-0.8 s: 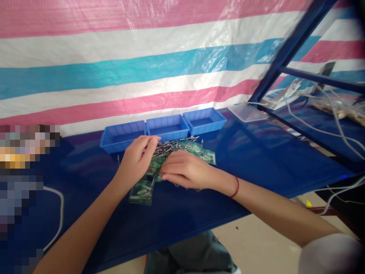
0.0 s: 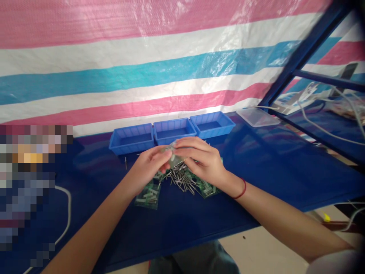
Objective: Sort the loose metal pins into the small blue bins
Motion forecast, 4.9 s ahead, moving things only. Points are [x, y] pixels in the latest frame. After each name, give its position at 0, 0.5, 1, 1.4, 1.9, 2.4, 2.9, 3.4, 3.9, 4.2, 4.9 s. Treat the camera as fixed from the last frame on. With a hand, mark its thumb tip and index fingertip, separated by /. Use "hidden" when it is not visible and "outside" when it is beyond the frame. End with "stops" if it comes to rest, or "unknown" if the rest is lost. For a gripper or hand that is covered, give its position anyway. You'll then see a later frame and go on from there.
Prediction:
small green plastic packet: [173, 156] [134, 139] [137, 140] [137, 140] [137, 140] [137, 140] [137, 140] hidden hidden hidden hidden
small green plastic packet: [148, 196] [148, 196] [149, 193] [153, 177] [173, 155] [163, 155] [170, 164] [134, 135] [130, 141] stops
small green plastic packet: [142, 180] [142, 180] [142, 180] [142, 180] [142, 180] [142, 180] [142, 180] [142, 180] [144, 179] [145, 180] [166, 167]
left hand: [169, 148]/[175, 151] [140, 137]/[135, 128] [149, 199]/[143, 186] [156, 181]/[156, 175] [177, 161]/[171, 149] [168, 160]/[167, 160] [163, 169]/[175, 160] [134, 138]/[129, 131] [146, 187]/[145, 174] [146, 187]/[144, 179] [169, 170]/[164, 175]
right hand: [184, 157]/[173, 156] [184, 152]/[177, 153] [171, 174]/[165, 169] [172, 173]/[167, 168] [176, 162]/[178, 161] [182, 161]/[172, 151] [176, 157]/[173, 151] [178, 155]/[179, 143] [176, 159]/[175, 148] [176, 160]/[175, 151] [169, 164]/[176, 180]

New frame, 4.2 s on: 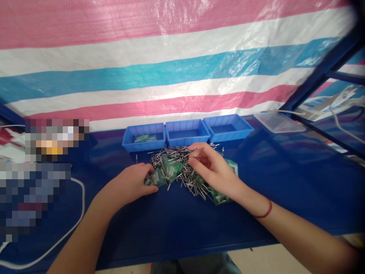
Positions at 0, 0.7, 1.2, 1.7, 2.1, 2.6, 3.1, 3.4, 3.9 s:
small green plastic packet: [156, 179] [180, 168] [179, 156] [152, 133] [147, 138] stops
small green plastic packet: [172, 168] [172, 168] [172, 168] [172, 168] [167, 171] [163, 172] [169, 166] [176, 153] [177, 160]
left hand: [157, 186]/[154, 177] [181, 171]/[176, 175] [163, 149]/[172, 151] [149, 132]/[143, 126] [152, 133]/[151, 128] [160, 143]/[161, 142] [166, 152]/[169, 150] [178, 159]/[177, 151] [176, 164]/[180, 155]
right hand: [189, 161]/[188, 152] [183, 164]/[189, 182] [194, 166]/[189, 164] [188, 169]/[179, 160] [173, 181]/[173, 175] [165, 186]/[168, 174] [177, 159]/[174, 161] [187, 146]/[185, 152] [183, 151]/[188, 159]

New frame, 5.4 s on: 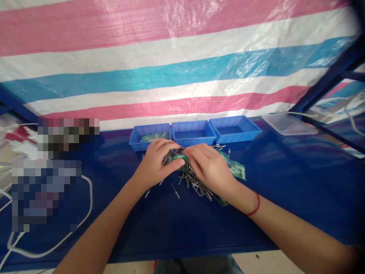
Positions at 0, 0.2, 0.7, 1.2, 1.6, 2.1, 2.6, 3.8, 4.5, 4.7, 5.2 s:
small green plastic packet: [180, 159] [183, 156] [192, 156] [195, 142] [168, 138] [153, 137] stops
small green plastic packet: hidden hidden hidden hidden [171, 165] [171, 165] [172, 161] [173, 151] [180, 150] [180, 152] [187, 151]
left hand: [183, 160]/[181, 149] [187, 161]/[186, 156] [178, 157]/[187, 155] [172, 149]/[176, 135] [166, 143]/[156, 131] [150, 140]/[148, 138] [167, 169]/[169, 163] [167, 150]/[169, 151] [178, 154]/[178, 152] [177, 154]/[177, 153] [168, 142]/[178, 144]
right hand: [188, 158]/[183, 156] [194, 153]/[188, 152] [199, 140]/[195, 154] [199, 149]/[196, 148] [195, 158]/[184, 144] [192, 162]/[182, 153] [187, 167]/[179, 161] [188, 162]/[183, 157] [188, 159]/[189, 153] [195, 147]/[190, 162] [199, 154]/[193, 151]

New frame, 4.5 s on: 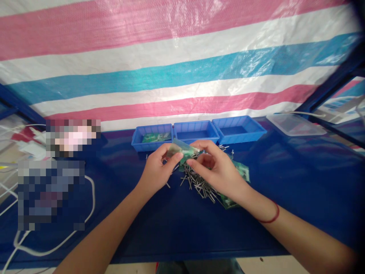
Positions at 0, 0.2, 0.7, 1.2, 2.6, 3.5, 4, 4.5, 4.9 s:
small green plastic packet: [183, 151] [183, 153] [190, 152] hidden [157, 137] [157, 137] hidden hidden hidden
small green plastic packet: [229, 202] [229, 202] [229, 202] [229, 202] [214, 175] [194, 155] [160, 135] stops
small green plastic packet: [242, 171] [242, 171] [242, 171] [242, 171] [242, 171] [242, 171] [242, 171] [244, 172] [215, 160]
left hand: [181, 155]/[181, 153] [179, 155]/[180, 154] [170, 143]/[181, 145] unknown
right hand: [191, 160]/[192, 154] [198, 148]/[193, 163] [202, 155]/[196, 152] [203, 152]/[196, 139] [217, 176]/[226, 176] [205, 160]/[196, 157] [224, 142]/[222, 143] [237, 174]/[245, 168] [212, 159]/[226, 157]

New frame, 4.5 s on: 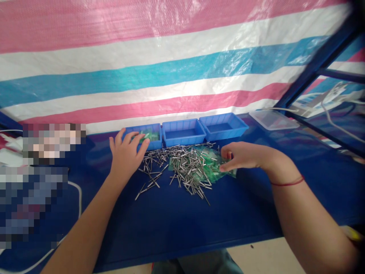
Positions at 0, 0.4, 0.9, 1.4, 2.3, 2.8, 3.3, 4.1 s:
small green plastic packet: [228, 167] [198, 158] [184, 159] [174, 158] [144, 136] stops
small green plastic packet: hidden hidden hidden hidden [206, 156] [208, 155] [208, 155] [180, 153]
left hand: [147, 142]/[146, 137] [187, 165]/[185, 155] [176, 165]/[180, 161] [172, 154]/[175, 165] [140, 140]/[140, 138] [140, 140]/[134, 135] [142, 142]/[136, 134] [183, 161]/[183, 160]
right hand: [222, 169]/[229, 164] [197, 157]/[210, 154] [183, 152]/[187, 163] [186, 164]/[176, 161] [209, 156]/[213, 158] [208, 159]/[216, 155] [207, 159]/[209, 150] [186, 157]/[183, 153]

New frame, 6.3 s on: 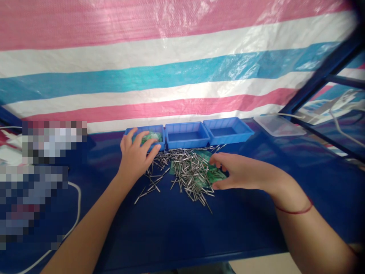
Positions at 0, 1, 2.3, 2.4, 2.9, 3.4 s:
small green plastic packet: [216, 176] [208, 153] [182, 161] [179, 160] [132, 132] [147, 138]
left hand: [158, 148]/[156, 142] [194, 186]/[192, 159] [165, 152]/[182, 171] [171, 154]/[179, 170] [137, 133]/[130, 127] [147, 143]/[144, 134]
right hand: [214, 183]/[212, 169] [214, 143]/[213, 146] [193, 167]/[182, 160] [191, 170]/[177, 164] [201, 157]/[194, 147] [204, 161]/[199, 164]

